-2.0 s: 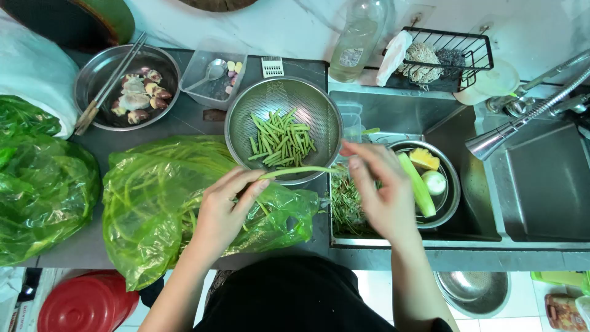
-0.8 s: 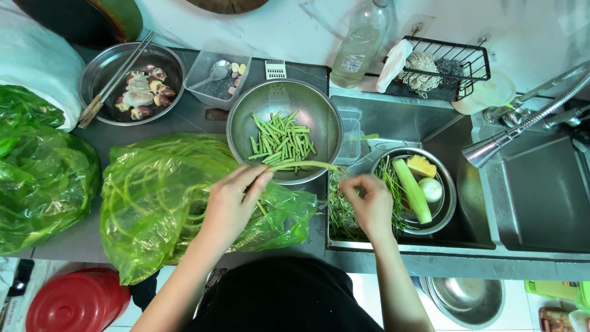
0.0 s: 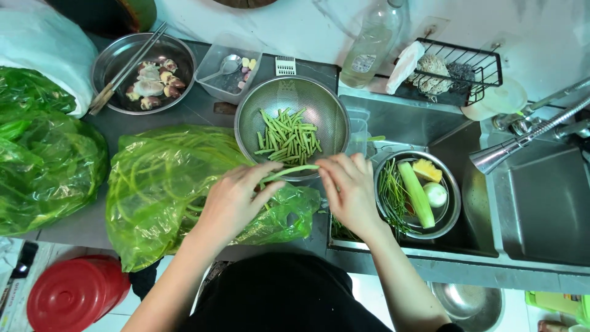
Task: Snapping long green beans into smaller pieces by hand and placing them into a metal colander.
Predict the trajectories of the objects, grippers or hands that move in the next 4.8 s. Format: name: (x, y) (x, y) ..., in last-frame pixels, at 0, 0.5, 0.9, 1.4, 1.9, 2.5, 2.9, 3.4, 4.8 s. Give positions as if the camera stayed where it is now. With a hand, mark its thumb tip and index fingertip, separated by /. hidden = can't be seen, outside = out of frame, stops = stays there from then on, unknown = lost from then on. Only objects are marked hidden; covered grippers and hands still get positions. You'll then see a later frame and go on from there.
long green bean: (288, 171) (283, 162) (276, 170) (270, 155) (260, 162) (285, 150) (270, 154) (272, 148) (268, 157)
left hand: (281, 186)/(277, 167) (268, 184)/(266, 173) (269, 185)/(267, 170) (255, 176)/(252, 163) (253, 174)/(253, 161) (264, 178)/(266, 168) (257, 177)/(261, 163) (258, 170)/(258, 157) (248, 168)/(248, 160)
right hand: (321, 173)/(318, 164) (354, 161)/(347, 141) (304, 169)/(298, 159) (308, 115)/(301, 105) (285, 165)/(272, 151) (332, 126)/(322, 123) (306, 142)/(301, 121) (300, 139)/(293, 131) (335, 120)/(326, 113)

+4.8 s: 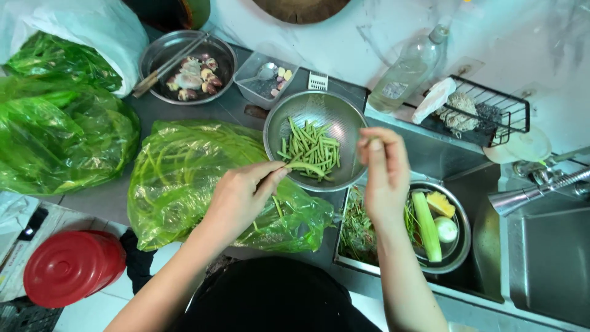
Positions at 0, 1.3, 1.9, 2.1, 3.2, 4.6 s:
long green bean: (302, 167) (285, 157) (284, 153) (281, 161) (284, 169) (287, 167)
left hand: (283, 173)/(283, 166) (273, 170)/(274, 159) (272, 163)/(280, 160) (275, 162)/(281, 165) (282, 165)/(299, 175) (303, 179)/(301, 168)
right hand: (373, 143)/(365, 135) (324, 141)/(326, 112) (308, 152)/(311, 123) (288, 166)/(280, 150) (304, 162)/(296, 146) (349, 152)/(334, 145)

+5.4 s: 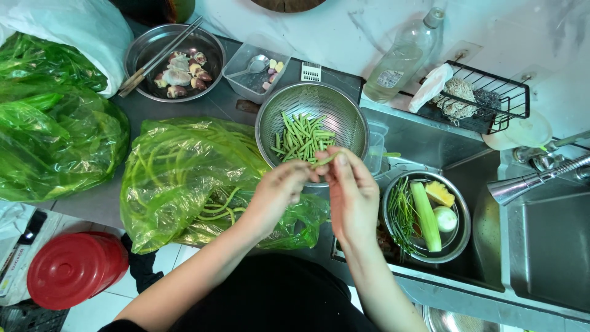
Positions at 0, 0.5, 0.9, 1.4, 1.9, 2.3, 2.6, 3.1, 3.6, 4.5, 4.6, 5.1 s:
long green bean: (321, 162) (356, 138) hidden hidden hidden hidden hidden hidden hidden hidden hidden hidden
long green bean: hidden hidden hidden (265, 190) (297, 185) (317, 193) (322, 170) (313, 176) (313, 176) (308, 173) (304, 170) (290, 163)
left hand: (305, 174)/(313, 176) (345, 195)/(339, 162) (295, 146)/(296, 123) (235, 197)/(237, 188) (286, 193)/(288, 181) (309, 203)/(311, 189) (303, 190)/(303, 177) (295, 182)/(298, 175) (299, 181)/(301, 174) (287, 179)/(288, 171) (289, 179)/(291, 171) (271, 182)/(276, 175)
right hand: (343, 161)/(332, 148) (366, 137)/(361, 125) (341, 142)/(347, 123) (278, 200)/(272, 187) (312, 193)/(315, 184) (389, 197)/(391, 194) (371, 202)/(381, 181) (337, 186)/(332, 175) (356, 176)/(352, 153) (373, 150)/(367, 143) (338, 172)/(327, 146) (324, 162)/(321, 153)

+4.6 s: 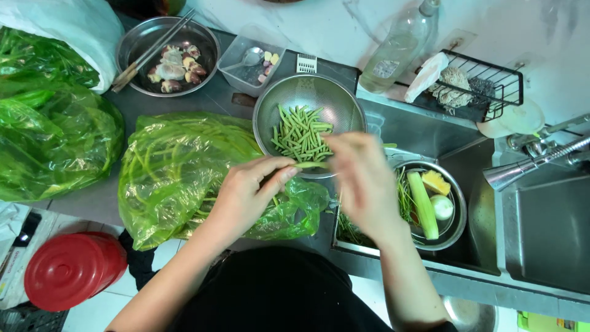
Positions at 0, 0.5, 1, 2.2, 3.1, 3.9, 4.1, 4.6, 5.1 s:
long green bean: (307, 165) (292, 159) (288, 149) (283, 154) (277, 152) (285, 151) (287, 154) (275, 161) (276, 151)
left hand: (292, 175)/(293, 167) (273, 178)/(278, 171) (271, 162)/(276, 161) (265, 166)/(266, 158) (255, 164)/(264, 165) (263, 173)/(266, 167) (267, 170)/(268, 162) (270, 169)/(266, 160) (260, 170)/(259, 163)
right hand: (341, 166)/(330, 140) (327, 157)/(323, 147) (315, 125)/(314, 101) (318, 153)/(312, 126) (335, 125)/(331, 113) (320, 140)/(309, 136) (341, 125)/(336, 123) (298, 164)/(285, 151) (310, 127)/(305, 103)

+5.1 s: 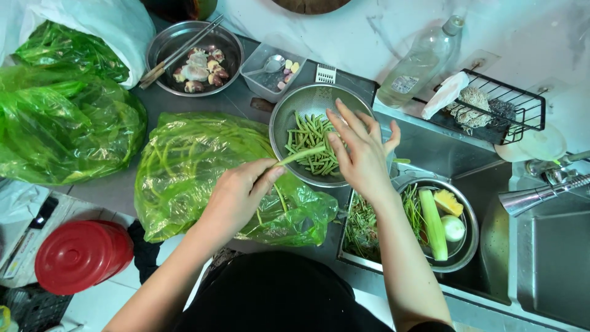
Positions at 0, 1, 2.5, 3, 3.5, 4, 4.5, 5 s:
long green bean: (297, 157) (305, 160) (328, 185) (338, 192) hidden hidden hidden hidden
left hand: (281, 174)/(279, 167) (289, 168)/(302, 182) (321, 189)/(328, 186) (333, 199)/(340, 198) (327, 144)/(315, 131) (378, 149)/(402, 161) (399, 159)/(413, 154) (370, 156)/(385, 150)
right hand: (331, 136)/(328, 113) (341, 142)/(333, 147) (371, 192)/(378, 180) (347, 190)/(341, 181) (349, 164)/(363, 144) (405, 213)/(407, 200) (398, 225)/(392, 210) (394, 231)/(404, 214)

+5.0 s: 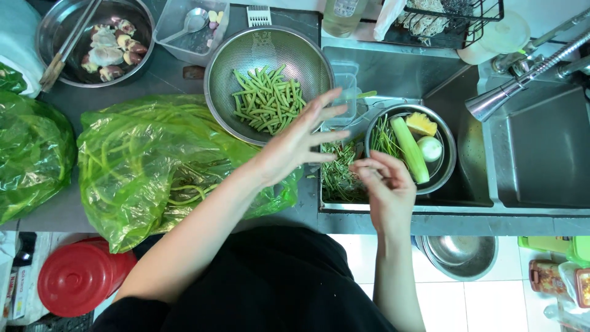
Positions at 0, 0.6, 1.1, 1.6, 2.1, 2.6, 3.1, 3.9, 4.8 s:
long green bean: hidden hidden (251, 190) (289, 167) (293, 151) (289, 163) (279, 153) (266, 154) (258, 147)
left hand: (309, 100)/(335, 85) (229, 187)/(244, 181) (249, 196)/(254, 179) (288, 175)/(287, 155) (276, 168)/(276, 161) (282, 171)/(279, 161) (255, 172)/(252, 150) (256, 170)/(256, 151) (248, 168)/(243, 148)
right hand: (364, 173)/(372, 152) (335, 164)/(336, 150) (334, 161)/(332, 148) (304, 177)/(306, 166) (373, 149)/(366, 160) (300, 165)/(289, 143) (321, 152)/(314, 142) (299, 150)/(291, 140) (289, 137)/(282, 127)

